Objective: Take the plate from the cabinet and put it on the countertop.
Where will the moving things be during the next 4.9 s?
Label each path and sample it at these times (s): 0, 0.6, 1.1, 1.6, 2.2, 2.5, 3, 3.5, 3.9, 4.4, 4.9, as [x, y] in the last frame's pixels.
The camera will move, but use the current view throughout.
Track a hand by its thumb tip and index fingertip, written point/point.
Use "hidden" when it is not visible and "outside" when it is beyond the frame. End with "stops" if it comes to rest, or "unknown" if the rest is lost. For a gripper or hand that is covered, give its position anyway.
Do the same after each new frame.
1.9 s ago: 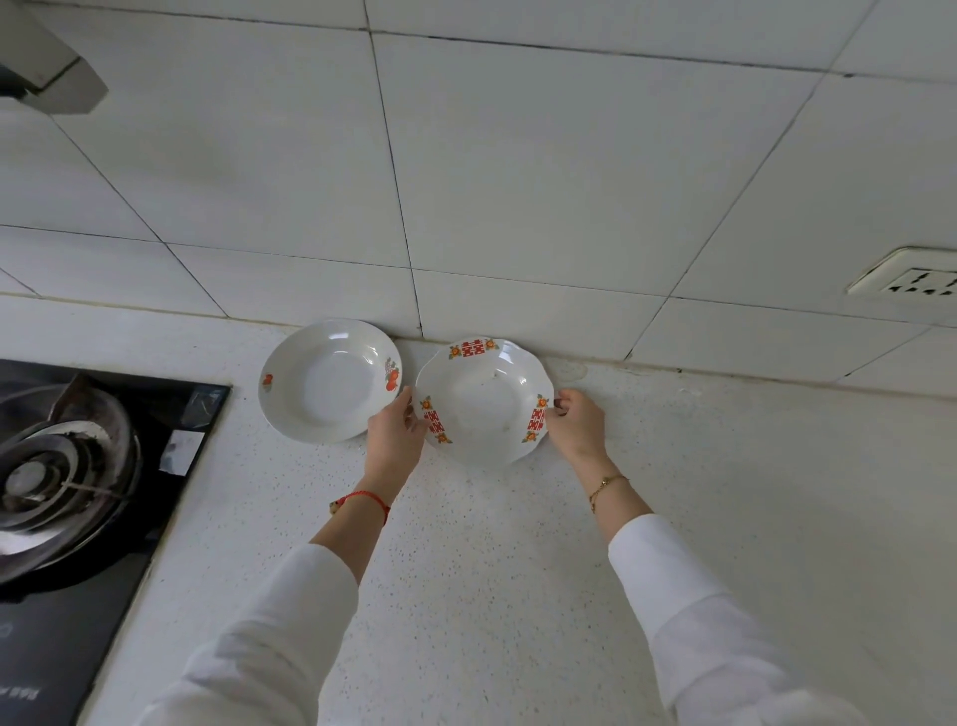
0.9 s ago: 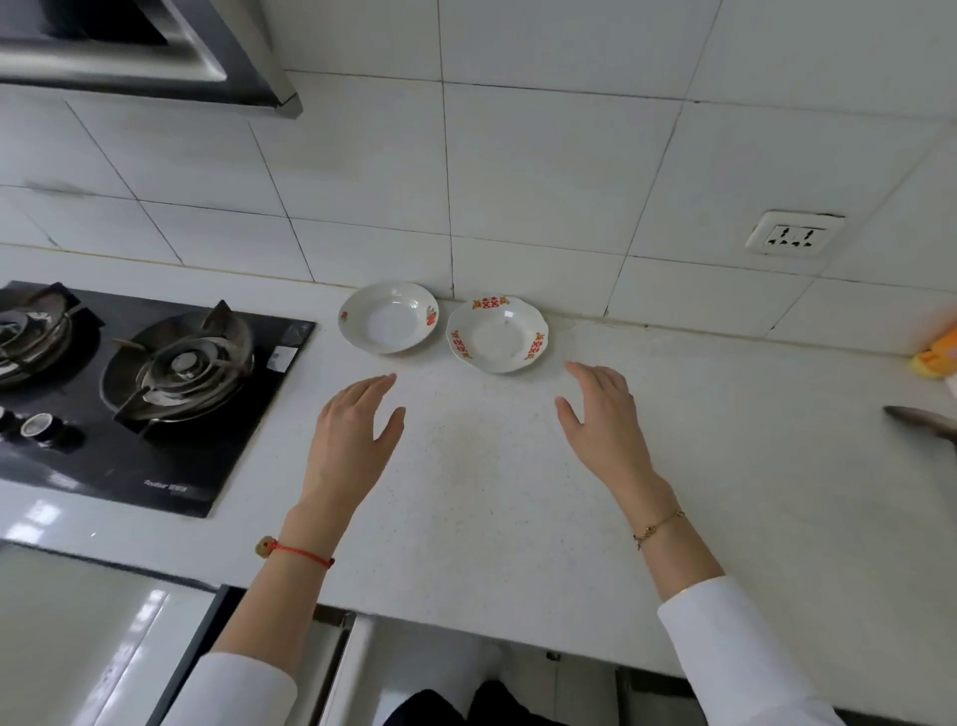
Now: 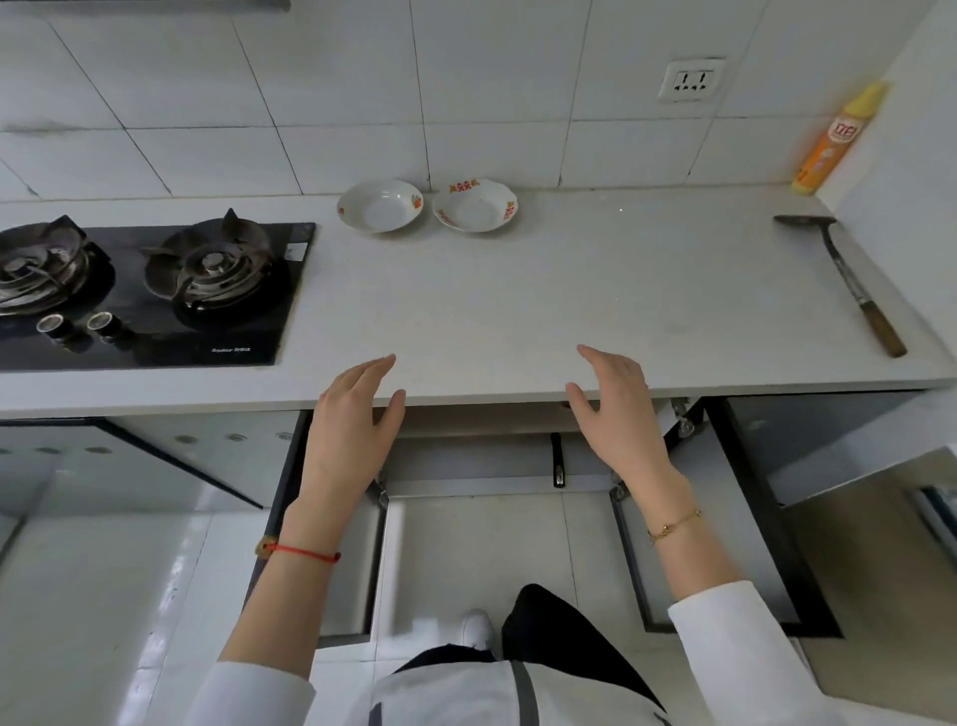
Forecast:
white plate with blue flowers: hidden [581, 399] [581, 399] [581, 399] [581, 399] [581, 399] [578, 392] [573, 406] [560, 433] [548, 440] [541, 447]
left hand: [397, 393]/[390, 358] [490, 449]/[483, 411] [552, 480]/[545, 450] [539, 450]/[534, 431] [539, 424]/[534, 406] [548, 401]/[534, 385] [550, 397]/[544, 383] [542, 415]/[543, 395] [528, 446]/[531, 423] [517, 454]/[512, 428] [508, 472]/[498, 442]
right hand: [574, 383]/[583, 347] [680, 439]/[687, 399] [696, 459]/[696, 427] [627, 440]/[630, 423] [613, 410]/[617, 399] [607, 395]/[612, 389] [604, 393]/[600, 390] [602, 406]/[595, 401] [588, 431]/[583, 421] [577, 439]/[575, 425] [575, 455]/[573, 440]

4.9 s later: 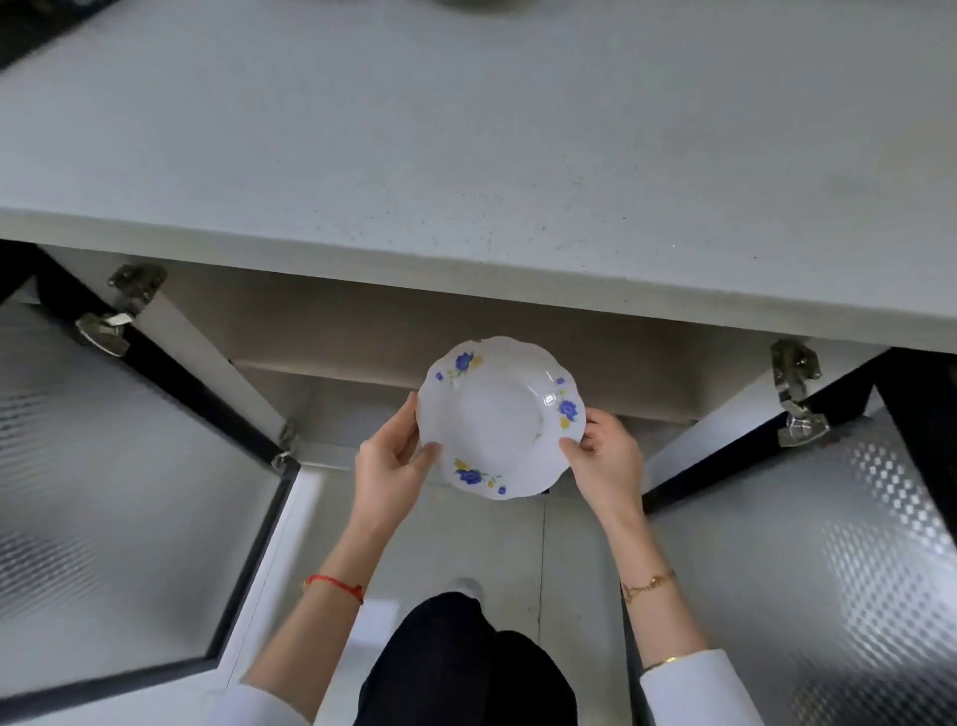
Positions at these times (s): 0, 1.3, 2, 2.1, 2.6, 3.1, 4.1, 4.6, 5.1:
white plate with blue flowers: [501, 418] hidden hidden hidden outside outside outside outside outside

